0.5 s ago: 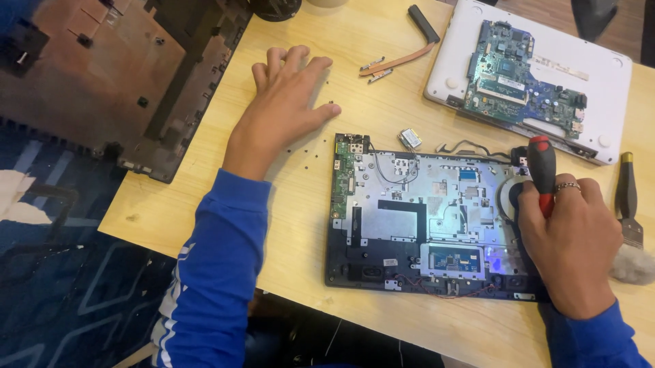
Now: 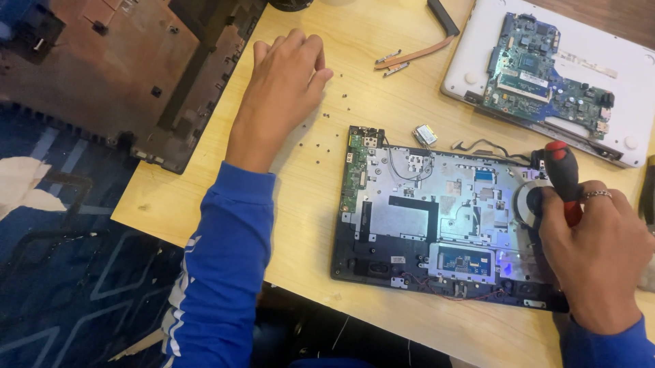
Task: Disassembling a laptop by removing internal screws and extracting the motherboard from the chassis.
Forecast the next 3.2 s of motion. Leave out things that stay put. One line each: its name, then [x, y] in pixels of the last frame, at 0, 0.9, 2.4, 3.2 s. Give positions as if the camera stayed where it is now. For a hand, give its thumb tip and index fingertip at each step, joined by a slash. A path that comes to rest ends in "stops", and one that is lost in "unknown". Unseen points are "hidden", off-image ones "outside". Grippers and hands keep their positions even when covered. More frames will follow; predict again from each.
red and black screwdriver: [566, 188] [551, 178] [642, 212] [587, 206]
left hand: [329, 69]/[318, 74] [336, 124]/[331, 130] [470, 147]/[461, 153] [317, 78]/[316, 85]
right hand: [554, 193]/[575, 212] [539, 186]/[561, 200] [641, 202]/[627, 196] [569, 207]/[579, 194]

